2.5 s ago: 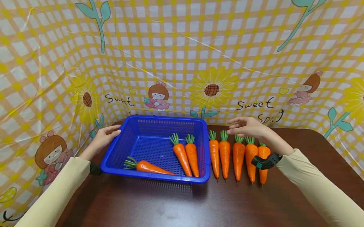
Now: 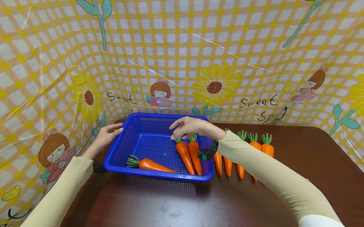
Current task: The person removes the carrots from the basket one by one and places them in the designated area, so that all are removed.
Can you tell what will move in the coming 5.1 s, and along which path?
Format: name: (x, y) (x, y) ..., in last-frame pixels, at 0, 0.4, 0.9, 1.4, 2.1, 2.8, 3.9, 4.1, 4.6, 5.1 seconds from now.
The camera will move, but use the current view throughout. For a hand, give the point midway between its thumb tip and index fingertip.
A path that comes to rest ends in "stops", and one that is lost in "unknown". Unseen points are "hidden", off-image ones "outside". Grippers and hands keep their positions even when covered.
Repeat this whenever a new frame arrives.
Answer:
right hand: (181, 133) (171, 137) (166, 146) (162, 155) (162, 162) (162, 166) stops

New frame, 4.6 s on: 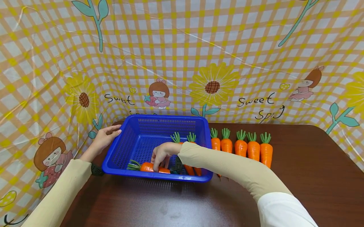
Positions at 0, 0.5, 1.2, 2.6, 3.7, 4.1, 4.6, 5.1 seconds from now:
large orange toy carrot: (154, 169) (153, 167) (155, 160) (173, 153) (189, 150) (198, 148) (212, 144) (226, 146)
right hand: (164, 169) (163, 168) (163, 159) (179, 146) (194, 143) (204, 140) (219, 135) (232, 136)

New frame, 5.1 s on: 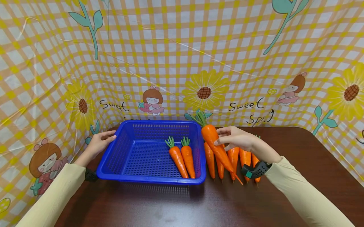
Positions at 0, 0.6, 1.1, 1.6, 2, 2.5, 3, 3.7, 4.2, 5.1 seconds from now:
large orange toy carrot: (217, 146) (226, 149) (236, 151) (247, 156) (255, 157) (264, 157) (270, 161) (269, 164) (269, 165) (265, 164)
right hand: (223, 137) (234, 139) (245, 141) (258, 146) (267, 147) (276, 148) (284, 151) (285, 158) stops

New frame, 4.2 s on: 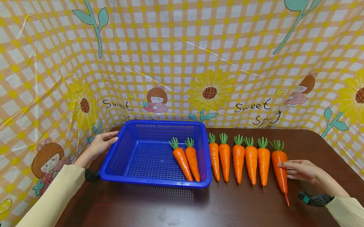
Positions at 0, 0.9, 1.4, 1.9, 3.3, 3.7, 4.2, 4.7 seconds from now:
right hand: (290, 163) (290, 161) (293, 156) unknown

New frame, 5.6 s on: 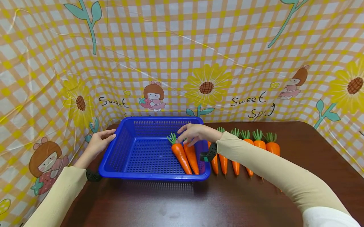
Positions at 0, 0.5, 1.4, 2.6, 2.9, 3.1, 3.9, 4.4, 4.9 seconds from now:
orange toy carrot: (181, 157) (181, 157) (176, 158) hidden hidden (171, 162) (171, 162) (172, 155) (174, 148)
right hand: (187, 137) (187, 142) (182, 147) unknown

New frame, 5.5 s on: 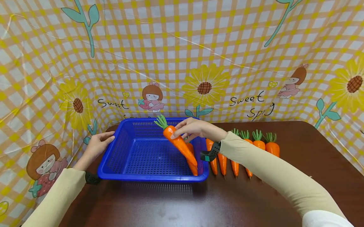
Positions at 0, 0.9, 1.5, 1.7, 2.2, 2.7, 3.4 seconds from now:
orange toy carrot: (179, 143) (198, 148) (213, 150) (218, 149) (225, 149) (231, 147) (245, 147)
right hand: (182, 133) (200, 135) (216, 137) (220, 136) (229, 134) (235, 133) (253, 132)

